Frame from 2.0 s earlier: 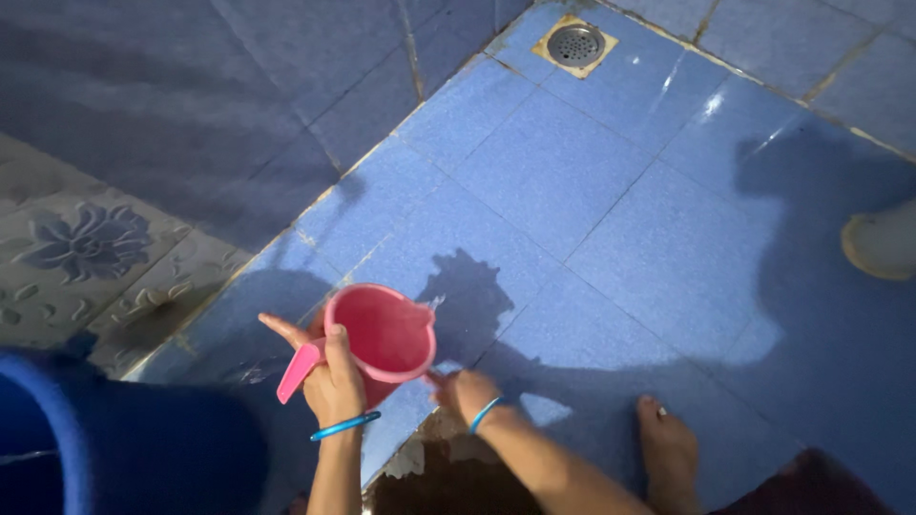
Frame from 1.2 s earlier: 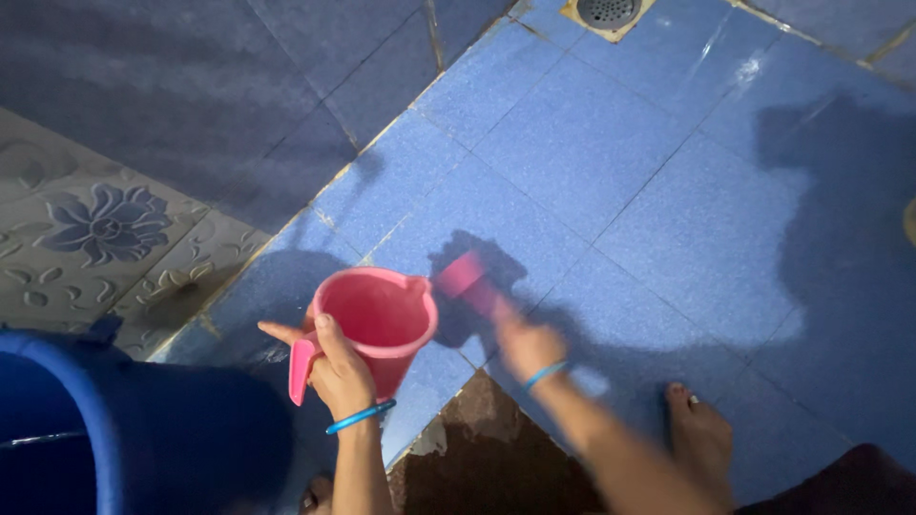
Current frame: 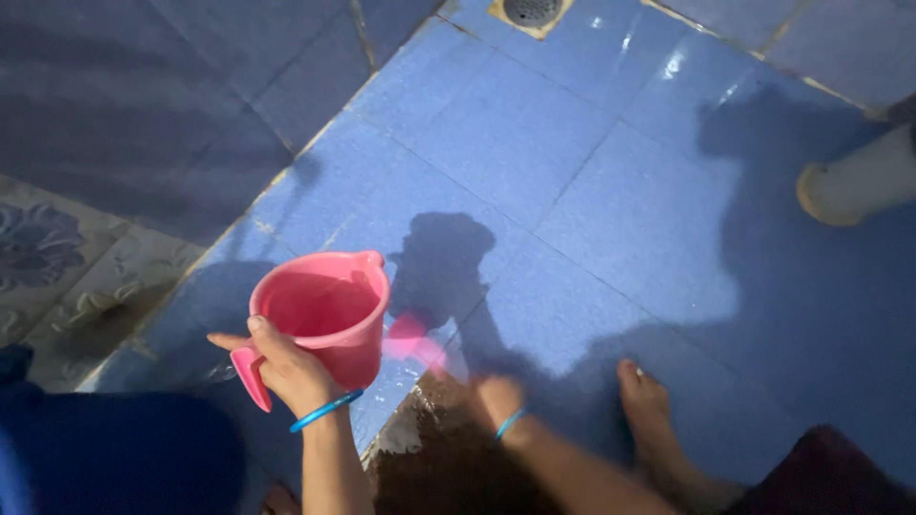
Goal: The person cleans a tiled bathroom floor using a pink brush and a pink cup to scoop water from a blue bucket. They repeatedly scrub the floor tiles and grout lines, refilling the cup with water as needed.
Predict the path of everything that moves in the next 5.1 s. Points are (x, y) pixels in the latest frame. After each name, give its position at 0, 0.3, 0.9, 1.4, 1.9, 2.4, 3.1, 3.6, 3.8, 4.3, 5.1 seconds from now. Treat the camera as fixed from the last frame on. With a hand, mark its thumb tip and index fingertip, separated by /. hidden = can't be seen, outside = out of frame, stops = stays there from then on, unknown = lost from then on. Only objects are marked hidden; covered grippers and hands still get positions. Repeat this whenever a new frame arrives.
pink plastic cup with handle: (322, 315) (320, 320) (357, 350) (318, 342) (338, 355) (354, 350) (427, 282) (409, 301) (409, 303) (400, 300) (356, 317)
pink scrub brush: (429, 355) (605, 235) (696, 215) (391, 236) (499, 306) (655, 210) (561, 246) (715, 215) (525, 252) (657, 212) (554, 240)
left hand: (252, 323)/(214, 339) (251, 324)/(213, 334) (308, 346)/(254, 354) (262, 372)/(202, 388) (276, 366)/(242, 365) (298, 347)/(255, 325) (409, 265)/(348, 235) (386, 287)/(323, 266) (391, 291)/(323, 270) (396, 285)/(325, 254) (306, 307)/(271, 295)
right hand: (477, 366)/(482, 350) (587, 274)/(602, 251) (647, 237)/(669, 225) (432, 274)/(436, 266) (539, 344)/(539, 332) (637, 251)/(643, 256) (578, 289)/(583, 281) (678, 248)/(701, 213) (549, 294)/(550, 304) (626, 241)/(633, 238) (574, 296)/(575, 269)

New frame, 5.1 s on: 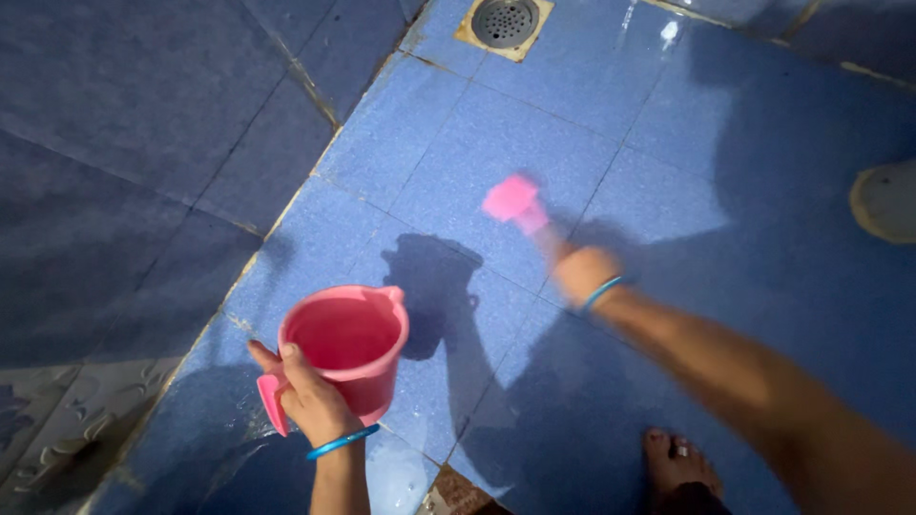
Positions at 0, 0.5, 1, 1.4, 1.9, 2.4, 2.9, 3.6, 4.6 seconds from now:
pink plastic cup with handle: (343, 345) (371, 270) (353, 284) (325, 305) (298, 335) (364, 337) (333, 336) (307, 373) (315, 353)
pink scrub brush: (534, 223) (642, 158) (482, 241) (426, 302) (558, 189) (634, 178) (496, 256) (625, 161) (532, 238)
left hand: (288, 346)/(256, 340) (317, 259)/(283, 247) (310, 277)/(264, 265) (271, 309)/(233, 310) (255, 339)/(210, 344) (338, 339)/(273, 332) (298, 346)/(229, 353) (256, 388)/(219, 395) (262, 366)/(224, 372)
right hand: (565, 275)/(561, 247) (633, 204)/(635, 171) (519, 278)/(518, 269) (478, 332)/(462, 316) (564, 233)/(563, 204) (631, 236)/(625, 203) (549, 282)/(532, 265) (607, 196)/(615, 180) (578, 270)/(560, 241)

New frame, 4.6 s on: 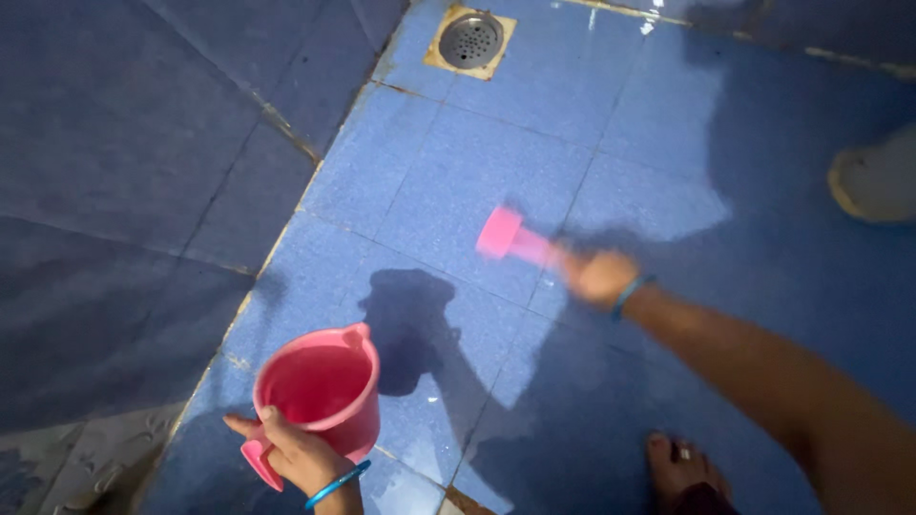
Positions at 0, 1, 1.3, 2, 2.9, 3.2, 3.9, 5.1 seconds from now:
pink plastic cup with handle: (319, 389) (368, 373) (364, 383) (347, 385) (397, 338) (365, 389) (352, 419) (464, 360)
pink scrub brush: (531, 248) (494, 389) (655, 181) (562, 199) (460, 426) (662, 200) (653, 209) (695, 254)
left hand: (265, 411)/(229, 418) (328, 379)/(277, 377) (328, 387)/(275, 385) (307, 391)/(256, 391) (370, 347)/(302, 334) (322, 398)/(274, 403) (310, 430)/(264, 435) (450, 366)/(386, 326)
right hand: (581, 276)/(559, 248) (557, 375)/(526, 369) (656, 228)/(651, 198) (565, 246)/(578, 227) (516, 422)/(496, 406) (658, 255)/(659, 213) (640, 267)/(643, 247) (688, 319)/(694, 281)

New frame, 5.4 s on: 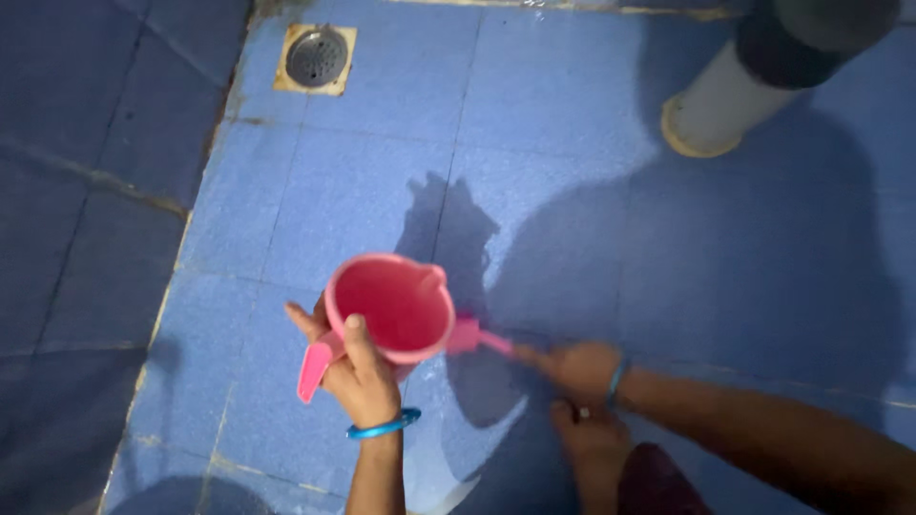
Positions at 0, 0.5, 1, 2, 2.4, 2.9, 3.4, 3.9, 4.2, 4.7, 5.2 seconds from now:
pink plastic cup with handle: (388, 310) (365, 325) (378, 328) (426, 320) (433, 303) (378, 306) (310, 338) (312, 347) (310, 353) (308, 353) (296, 372)
pink scrub brush: (491, 340) (459, 338) (519, 213) (595, 184) (555, 227) (618, 210) (390, 277) (405, 337) (520, 157) (408, 363) (412, 359)
left hand: (354, 317)/(295, 302) (330, 333)/(268, 328) (347, 330)/(284, 324) (410, 314)/(346, 289) (426, 298)/(355, 270) (352, 304)/(290, 295) (275, 343)/(204, 347) (278, 353)/(211, 356) (283, 358)/(213, 365) (287, 359)/(205, 366) (272, 378)/(197, 389)
right hand: (560, 359)/(530, 330) (518, 349)/(481, 328) (551, 261)/(537, 229) (609, 248)/(604, 212) (590, 283)/(575, 252) (658, 257)/(645, 220) (453, 293)/(431, 271) (438, 336)/(419, 319) (527, 223)/(524, 199) (453, 360)/(460, 355) (478, 367)/(447, 354)

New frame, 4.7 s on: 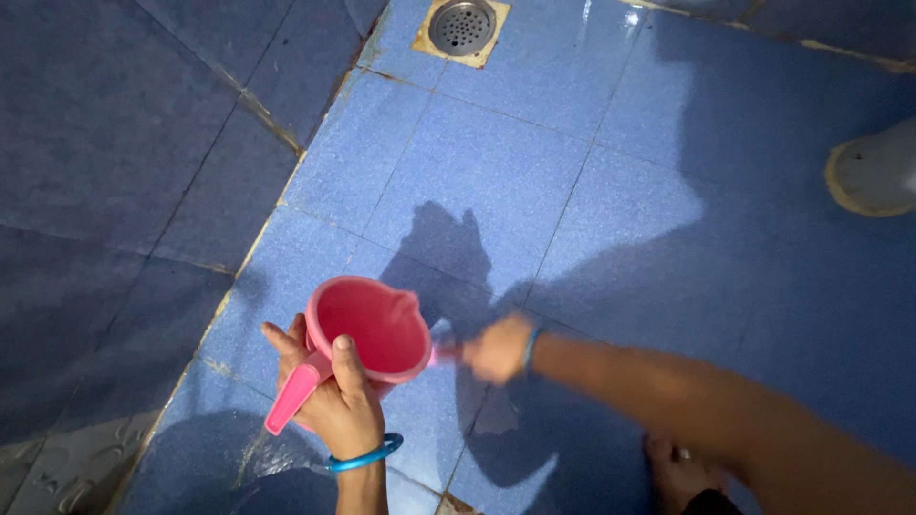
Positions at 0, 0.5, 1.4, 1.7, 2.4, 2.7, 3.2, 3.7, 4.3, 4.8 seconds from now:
pink plastic cup with handle: (365, 333) (348, 348) (430, 307) (432, 297) (391, 246) (296, 319) outside outside (296, 477) (339, 455)
pink scrub brush: (444, 353) (451, 352) (473, 273) (636, 209) (509, 189) (516, 214) (487, 233) (221, 369) (242, 399) (264, 415)
left hand: (345, 336)/(265, 326) (326, 351)/(251, 346) (423, 310)/(339, 284) (429, 298)/(342, 270) (520, 272)/(450, 212) (216, 318)/(176, 297) outside outside (241, 455)/(262, 472) (250, 458)/(269, 444)
right hand: (490, 361)/(496, 357) (516, 375)/(487, 354) (532, 308)/(533, 305) (644, 267)/(645, 227) (521, 220)/(514, 198) (518, 237)/(512, 218) (503, 229)/(487, 219) (228, 405)/(240, 368) (260, 468)/(231, 397) (284, 495)/(256, 404)

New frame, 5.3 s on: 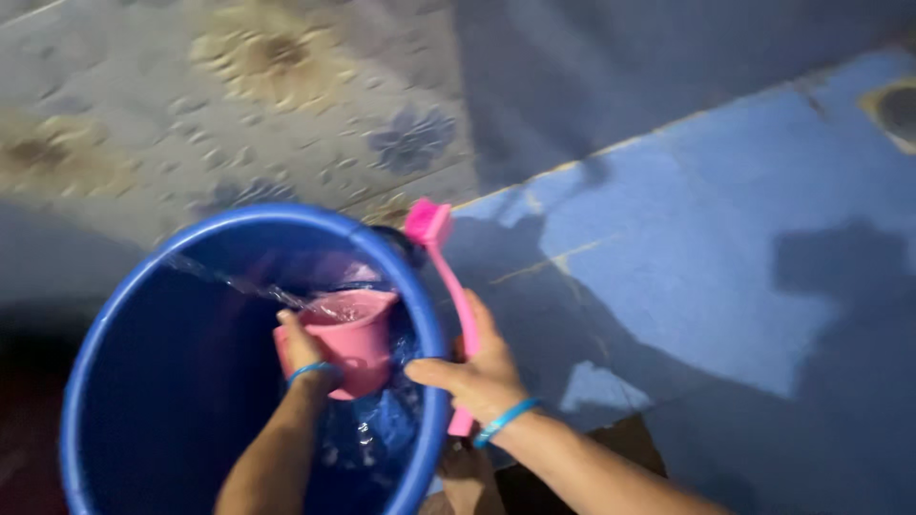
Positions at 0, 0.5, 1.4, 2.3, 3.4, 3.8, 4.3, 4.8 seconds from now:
pink plastic cup with handle: (345, 340) (296, 310) (735, 121) (667, 291) (695, 332) (713, 326) (695, 316) (661, 330)
pink scrub brush: (458, 300) (637, 352) outside outside (786, 412) (642, 381) outside (782, 378)
left hand: (279, 319)/(310, 324) (309, 247)/(338, 249) (702, 44)/(717, 41) (668, 267)/(657, 246) (698, 316)/(675, 263) (715, 305)/(685, 258) (699, 295)/(667, 253) (664, 304)/(626, 270)
right hand: (411, 368)/(454, 283) (633, 393)/(654, 356) outside outside (789, 465)/(803, 459) (651, 421)/(662, 412) outside (770, 410)/(771, 416)

